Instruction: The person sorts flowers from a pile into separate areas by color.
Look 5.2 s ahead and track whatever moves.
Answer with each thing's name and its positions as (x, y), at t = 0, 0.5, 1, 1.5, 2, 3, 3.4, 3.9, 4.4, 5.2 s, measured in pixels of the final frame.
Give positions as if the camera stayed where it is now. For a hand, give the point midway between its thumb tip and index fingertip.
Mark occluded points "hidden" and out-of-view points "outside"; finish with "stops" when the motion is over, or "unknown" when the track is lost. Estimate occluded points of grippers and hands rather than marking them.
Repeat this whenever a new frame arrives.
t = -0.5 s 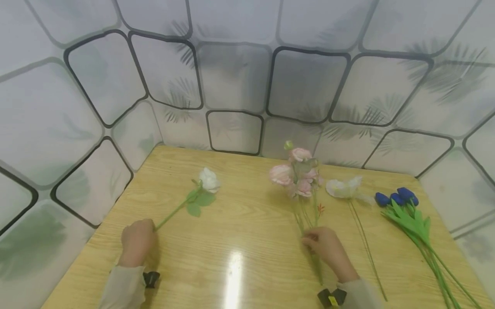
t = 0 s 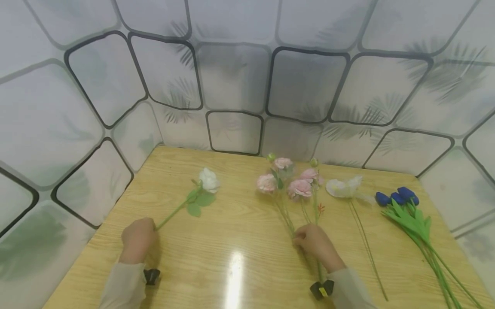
pink flower sprig: (282, 199) (286, 200) (296, 198) stops
white rose with green leaves: (186, 202) (186, 202) (186, 202) (185, 199) (188, 186) (232, 172) (246, 176) (253, 177) (257, 177) (299, 178)
left hand: (152, 235) (156, 227) (157, 225) (161, 225) (173, 215) (233, 209) (251, 212) (258, 213) (260, 214) (235, 210)
right hand: (299, 242) (298, 242) (305, 238) (306, 236) (308, 233) (289, 216) (258, 232) (255, 235) (257, 236) (297, 232)

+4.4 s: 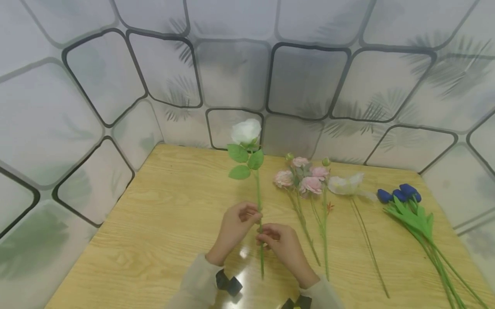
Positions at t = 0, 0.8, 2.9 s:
white rose with green leaves: (258, 175) (299, 176) hidden
left hand: (261, 212) (235, 208) (199, 205)
right hand: (257, 234) (297, 230) unknown

